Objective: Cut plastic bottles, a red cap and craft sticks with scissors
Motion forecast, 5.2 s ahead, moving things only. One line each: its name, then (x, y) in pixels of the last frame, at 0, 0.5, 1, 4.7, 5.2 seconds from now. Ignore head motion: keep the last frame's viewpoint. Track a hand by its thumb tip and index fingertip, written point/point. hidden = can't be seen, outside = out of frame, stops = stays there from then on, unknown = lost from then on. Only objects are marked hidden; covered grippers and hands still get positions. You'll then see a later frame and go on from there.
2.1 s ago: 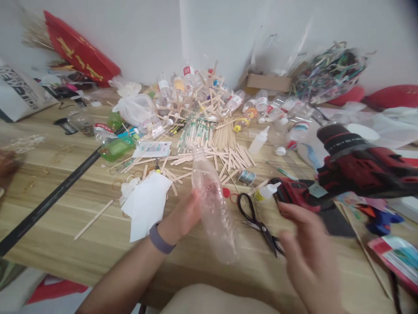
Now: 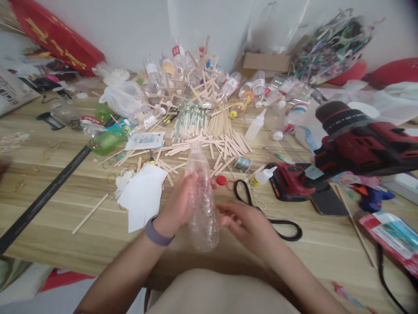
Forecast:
clear uncapped plastic bottle: (202, 201) (191, 208) hidden hidden (207, 209)
black scissors: (261, 214) (258, 211) (247, 196) (237, 194) (236, 188)
left hand: (199, 173)/(209, 177) (198, 175)/(211, 187) unknown
right hand: (220, 215)/(219, 213) (256, 212)/(259, 215) (245, 197)/(240, 195) (221, 196)/(230, 201) (219, 191)/(234, 203)

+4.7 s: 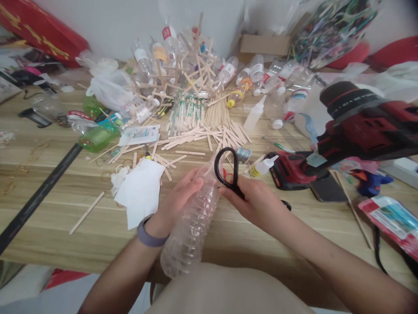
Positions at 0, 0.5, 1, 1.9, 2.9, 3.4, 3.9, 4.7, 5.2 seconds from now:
clear uncapped plastic bottle: hidden (207, 202) (211, 191) (204, 189) (210, 205) (204, 195) (201, 194) (197, 192) (199, 195)
black scissors: (238, 186) (236, 180) (241, 180) (242, 185) (242, 188) (243, 199) (246, 184) (236, 188) (239, 186)
right hand: (220, 189)/(230, 193) (219, 183)/(235, 195) (223, 184)/(231, 192) (224, 189)/(239, 204) (223, 192)/(232, 203) (221, 196)/(237, 213) (228, 191)/(230, 192) (228, 188)/(233, 191) (222, 194)/(229, 195)

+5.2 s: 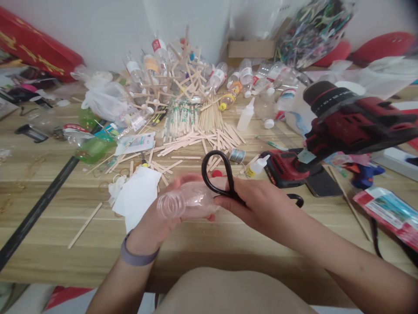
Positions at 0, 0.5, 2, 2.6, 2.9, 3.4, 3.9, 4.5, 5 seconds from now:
clear uncapped plastic bottle: (192, 200) (197, 198) (203, 188) (204, 189) (203, 188) (202, 186) (204, 187) stops
black scissors: (233, 188) (235, 188) (232, 188) (235, 191) (235, 191) (238, 195) (241, 190) (239, 191) (238, 192)
left hand: (181, 178)/(202, 180) (179, 190)/(197, 179) (199, 198)/(198, 177) (205, 208)/(198, 182) unknown
right hand: (216, 197)/(224, 197) (216, 195)/(234, 206) (216, 194)/(228, 196) (218, 194)/(232, 206) (216, 196)/(235, 210) (222, 190)/(222, 203) (224, 196)/(225, 199) (223, 195)/(227, 195) (220, 198)/(231, 202)

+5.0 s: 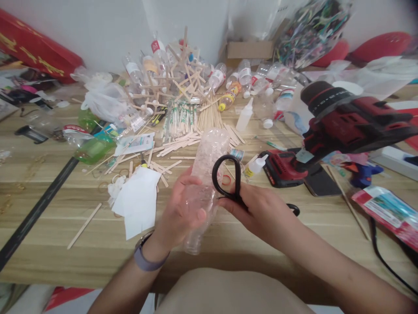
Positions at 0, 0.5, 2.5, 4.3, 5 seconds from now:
clear uncapped plastic bottle: (204, 188) (203, 187) (182, 196) (180, 235) (181, 230)
black scissors: (236, 192) hidden (229, 206) (222, 195) (223, 197)
left hand: (207, 209)/(199, 184) (206, 213)/(197, 185) (201, 219)/(179, 168) (196, 182)/(203, 196) (197, 181)/(197, 204)

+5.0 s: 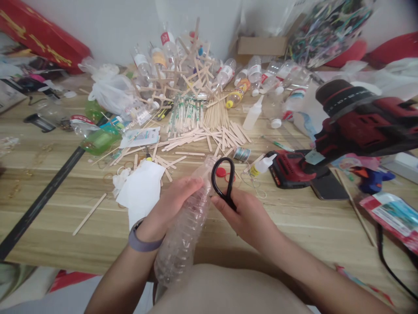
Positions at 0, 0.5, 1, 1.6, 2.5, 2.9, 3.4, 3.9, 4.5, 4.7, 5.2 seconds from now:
clear uncapped plastic bottle: (186, 223) (187, 220) (188, 220) (188, 220) (193, 213) (192, 215) (193, 214) (196, 207) (191, 222) (191, 220) (195, 204)
black scissors: (228, 194) (228, 190) (229, 189) (228, 190) (229, 212) (230, 188) (228, 190) (230, 198) (238, 181) (248, 176) (252, 202)
left hand: (204, 177)/(202, 199) (198, 174)/(200, 191) (198, 173)/(201, 189) (201, 174)/(201, 192) (199, 173)/(200, 187) (198, 172)/(204, 188) (201, 174)/(204, 185) (200, 174)/(203, 179) (201, 174)/(212, 194) (201, 174)/(214, 189) (189, 164)/(204, 173)
right hand: (212, 196)/(226, 209) (213, 191)/(222, 204) (214, 191)/(219, 192) (214, 190)/(214, 191) (212, 188)/(223, 205) (215, 188)/(218, 195) (212, 191)/(215, 197) (214, 189)/(226, 205) (212, 189)/(221, 189) (227, 181)/(229, 183) (246, 193)/(246, 189)

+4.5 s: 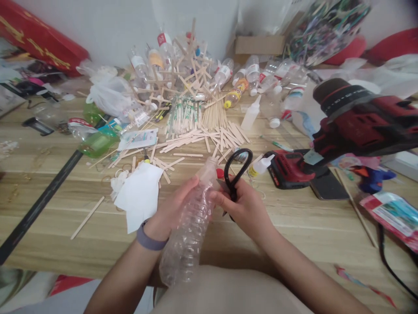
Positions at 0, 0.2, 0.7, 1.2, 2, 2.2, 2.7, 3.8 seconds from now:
clear uncapped plastic bottle: (188, 225) (188, 223) (193, 206) (195, 204) (198, 195) (198, 192) (189, 177) (189, 172)
black scissors: (235, 183) (245, 177) (249, 204) (249, 204) (249, 204) (249, 204) (240, 194) (234, 213)
left hand: (198, 176)/(210, 196) (199, 176)/(212, 191) (187, 165)/(202, 175) (187, 166)/(201, 174) (176, 161)/(197, 168) (182, 166)/(205, 174) (182, 166)/(197, 170) (176, 157)/(195, 160)
right hand: (210, 191)/(219, 190) (225, 183)/(227, 184) (245, 195)/(244, 190) (231, 205)/(229, 217) (208, 245)/(211, 202) (209, 243)/(210, 200) (231, 196)/(234, 196) (214, 203)/(226, 204)

